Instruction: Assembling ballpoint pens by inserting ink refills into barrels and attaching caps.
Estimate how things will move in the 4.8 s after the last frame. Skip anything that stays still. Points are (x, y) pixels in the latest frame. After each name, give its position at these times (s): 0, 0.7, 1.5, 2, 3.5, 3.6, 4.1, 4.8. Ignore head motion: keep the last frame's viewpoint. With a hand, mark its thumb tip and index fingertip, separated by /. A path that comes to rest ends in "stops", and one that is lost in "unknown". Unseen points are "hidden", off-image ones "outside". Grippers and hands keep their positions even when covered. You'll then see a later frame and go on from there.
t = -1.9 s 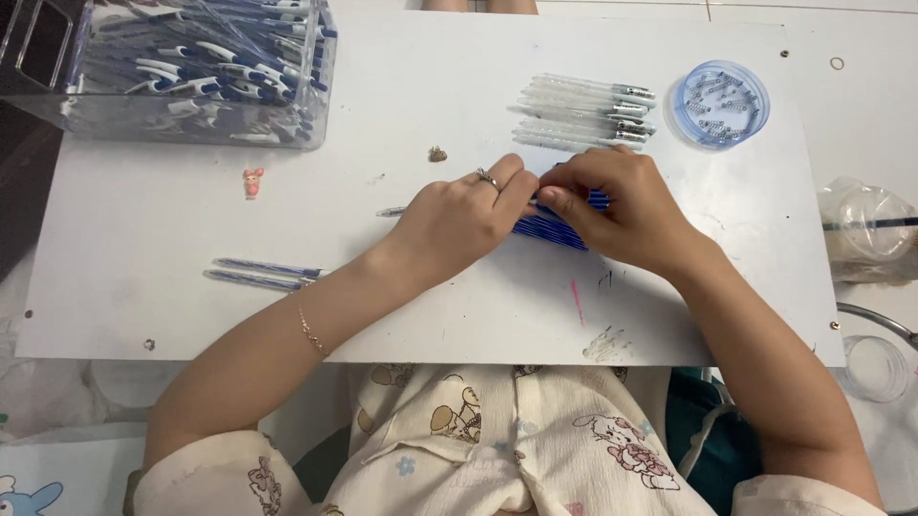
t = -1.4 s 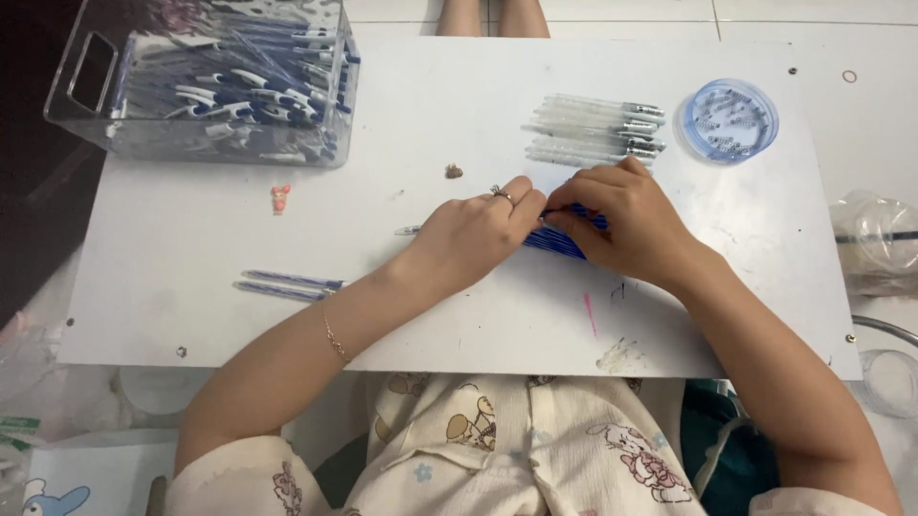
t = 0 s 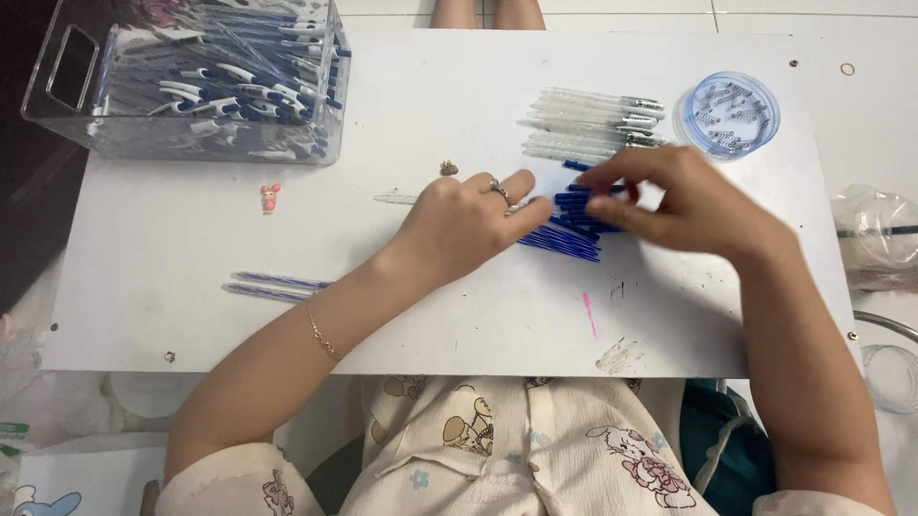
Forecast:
clear ballpoint pen with white clip: (452, 202) (395, 147) (447, 181) (496, 179) hidden hidden hidden hidden
clear ballpoint pen with white clip: (303, 282) (303, 282) (303, 282) (303, 282) (478, 209) (475, 212) (447, 178) (435, 187)
short dark blue tube: hidden hidden hidden hidden hidden (564, 211) (599, 167) (589, 167)
thin blue ink refill: hidden hidden hidden hidden hidden hidden (505, 172) (520, 212)
left hand: (510, 197)/(522, 200) (486, 159)/(486, 175) (542, 186)/(532, 198) (528, 188)/(544, 182) (538, 214)/(536, 208) (548, 220)/(534, 215) (488, 166)/(492, 165) (506, 193)/(504, 202)
right hand: (595, 213)/(584, 190) (587, 242)/(590, 237) (605, 168)/(586, 164) (596, 166)/(587, 135) (575, 208)/(563, 207) (569, 213)/(555, 219) (625, 167)/(626, 163) (571, 233)/(568, 230)

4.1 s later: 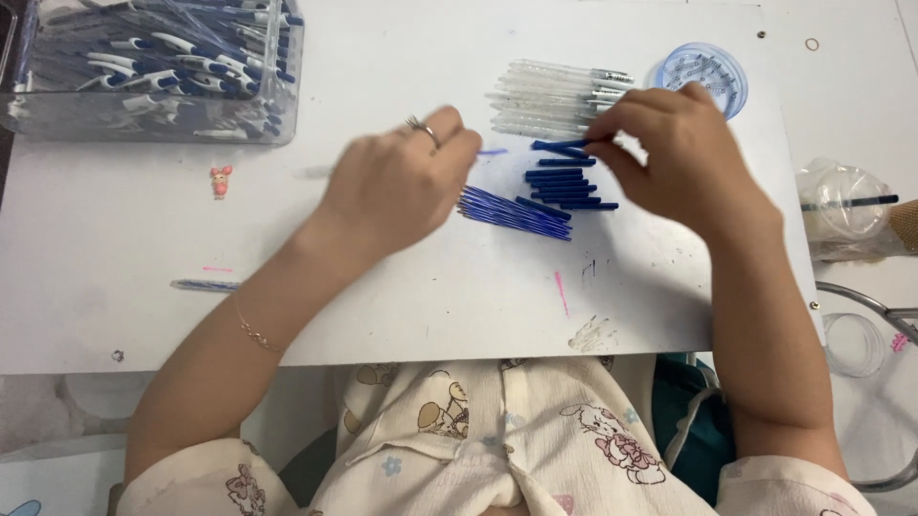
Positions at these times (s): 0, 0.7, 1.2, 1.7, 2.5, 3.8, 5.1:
clear ballpoint pen with white clip: (409, 158) (396, 167) (346, 128) (411, 169) (458, 164) hidden hidden
clear ballpoint pen with white clip: (241, 288) (241, 288) (241, 288) (241, 288) (241, 288) (390, 208) (389, 176)
thin blue ink refill: (473, 152) (491, 193) (516, 220) hidden hidden hidden hidden
left hand: (456, 146)/(460, 144) (475, 174)/(473, 183) (452, 130)/(443, 147) (523, 196)/(509, 212) (487, 169)/(498, 175) (435, 206)/(429, 203) (464, 157)/(478, 167)
right hand: (597, 145)/(597, 140) (543, 214)/(540, 211) (572, 217)/(571, 208) (533, 169)/(507, 203) (535, 181)/(516, 161) (533, 183)/(531, 170) (582, 164)/(579, 154)

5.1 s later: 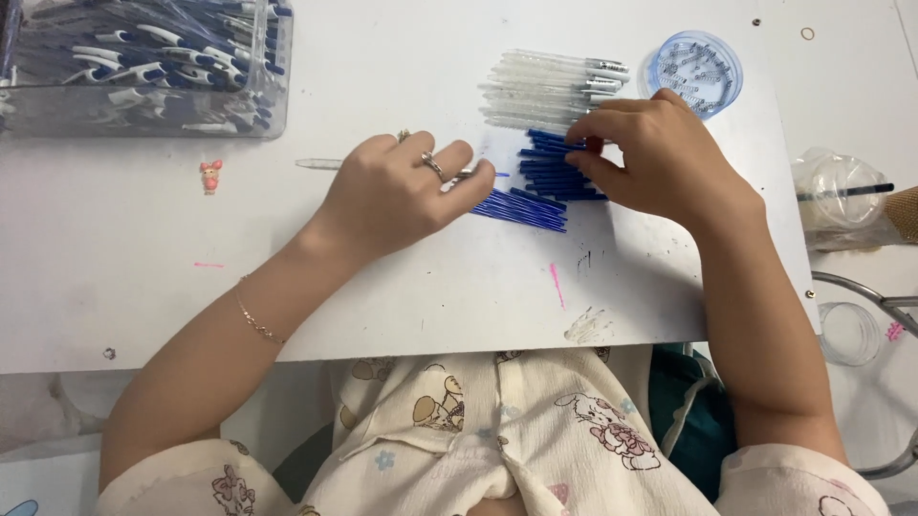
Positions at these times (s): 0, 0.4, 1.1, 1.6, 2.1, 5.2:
clear ballpoint pen with white clip: (380, 168) (386, 171) (400, 181) (361, 151) (451, 166) hidden
thin blue ink refill: (466, 173) (491, 195) hidden hidden hidden hidden
left hand: (457, 150)/(472, 160) (473, 174)/(469, 180) (517, 205)/(491, 206) (462, 138)/(456, 158) (485, 163)/(500, 170) (155, 77)/(129, 46)
right hand: (577, 157)/(574, 147) (540, 205)/(542, 208) (534, 152)/(491, 212) (650, 73)/(645, 52) (540, 186)/(513, 152) (602, 113)/(600, 92)

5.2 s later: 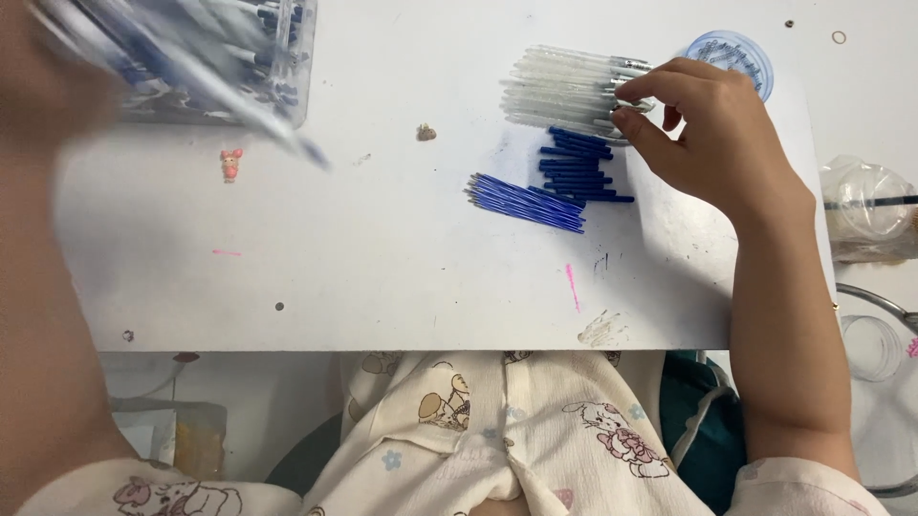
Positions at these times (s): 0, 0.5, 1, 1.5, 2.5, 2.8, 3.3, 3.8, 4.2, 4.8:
bunch of blue and white pens: (165, 60) (254, 178) (253, 176) (254, 184) stops
clear ballpoint pen with white grip: hidden hidden hidden (466, 145) (381, 111) (416, 137) (444, 155) (373, 96) (409, 130) (443, 162)
thin blue ink refill: hidden hidden hidden hidden hidden hidden (497, 178) (531, 210) hidden hidden
left hand: (184, 66)/(161, 33) (233, 167)/(247, 147) (226, 207)/(224, 117) (489, 150)/(472, 132) (415, 124)/(463, 121) (477, 137)/(499, 155) (494, 158)/(519, 179) (431, 91)/(468, 121) (475, 129)/(501, 161) (514, 186)/(510, 208)
right hand: (624, 116)/(624, 95) (618, 127)/(614, 104) (613, 133)/(610, 107) (539, 191)/(536, 161) (607, 141)/(595, 121) (567, 171)/(559, 142) (540, 199)/(534, 191) (598, 217)/(587, 211) (599, 205)/(585, 189) (542, 165)/(514, 176)

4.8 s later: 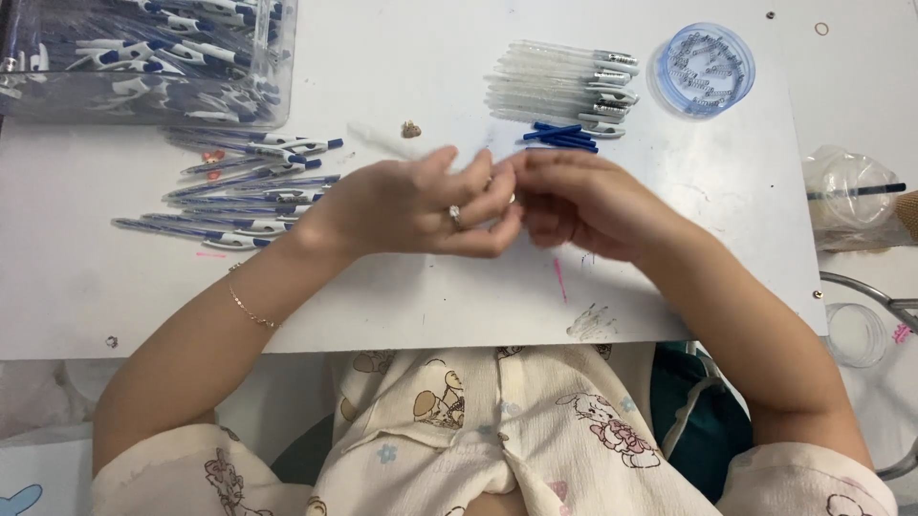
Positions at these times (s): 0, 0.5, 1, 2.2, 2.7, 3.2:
clear ballpoint pen with white grip: (430, 163) (427, 155) (457, 167) hidden hidden hidden
left hand: (501, 186)/(498, 208) (483, 173)/(491, 197) (499, 187)/(516, 196) (203, 69)/(241, 75) (228, 60)/(243, 46) (376, 191)/(373, 181)
right hand: (529, 165)/(502, 176) (706, 77)/(703, 50) (530, 202)/(514, 188) (663, 92)/(634, 82) (686, 78)/(650, 64) (623, 107)/(600, 101)

